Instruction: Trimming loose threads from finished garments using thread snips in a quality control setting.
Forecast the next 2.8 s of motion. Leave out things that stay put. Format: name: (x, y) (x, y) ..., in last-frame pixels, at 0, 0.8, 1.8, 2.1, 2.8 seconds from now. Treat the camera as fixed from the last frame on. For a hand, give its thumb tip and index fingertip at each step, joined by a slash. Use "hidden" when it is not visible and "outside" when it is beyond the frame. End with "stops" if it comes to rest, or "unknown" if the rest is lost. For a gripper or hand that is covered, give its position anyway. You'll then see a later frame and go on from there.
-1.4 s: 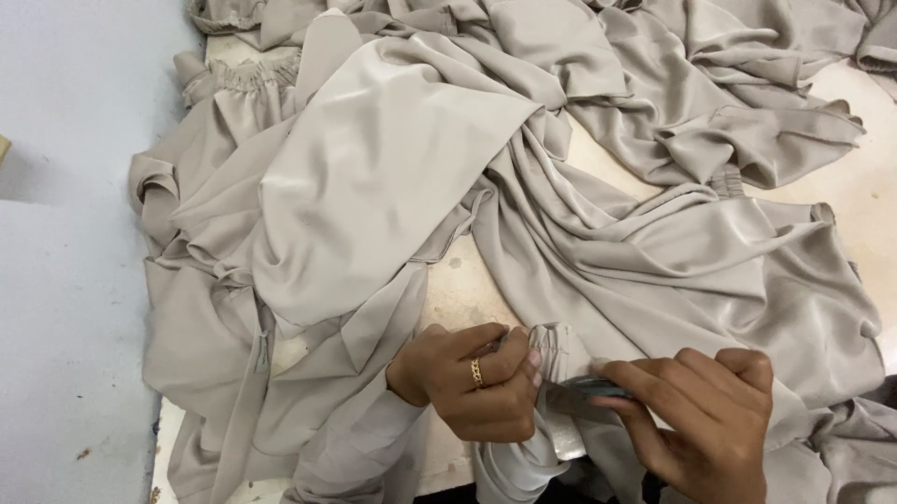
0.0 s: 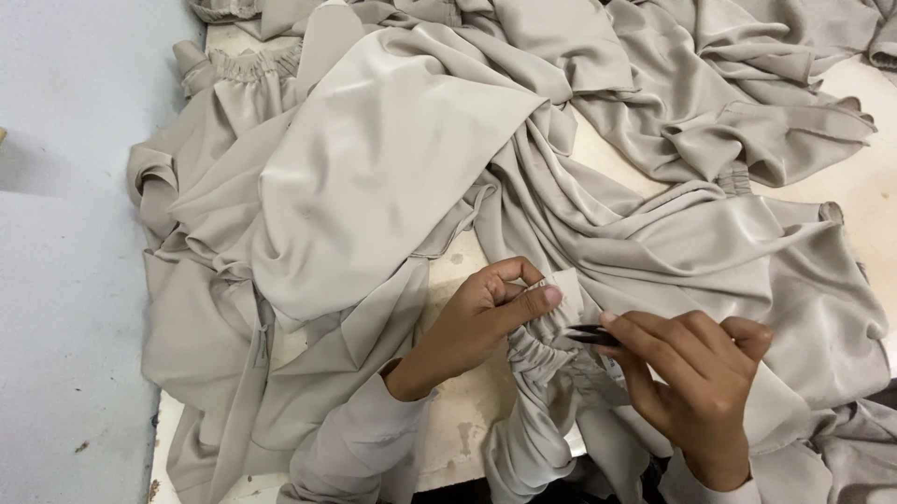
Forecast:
black and teal thread snips: (597, 335) (674, 398) (620, 306) (773, 264) (740, 287)
beige trousers with elastic waistband: (541, 385) (543, 380) (567, 382) (626, 363) (565, 346)
left hand: (560, 292)/(542, 309) (544, 281)/(532, 298) (548, 371)/(557, 308) (586, 349)/(596, 350) (529, 306)/(527, 299)
right hand: (604, 334)/(608, 318) (627, 367)/(620, 381) (560, 310)/(570, 288) (712, 214)/(705, 221) (672, 281)/(675, 295)

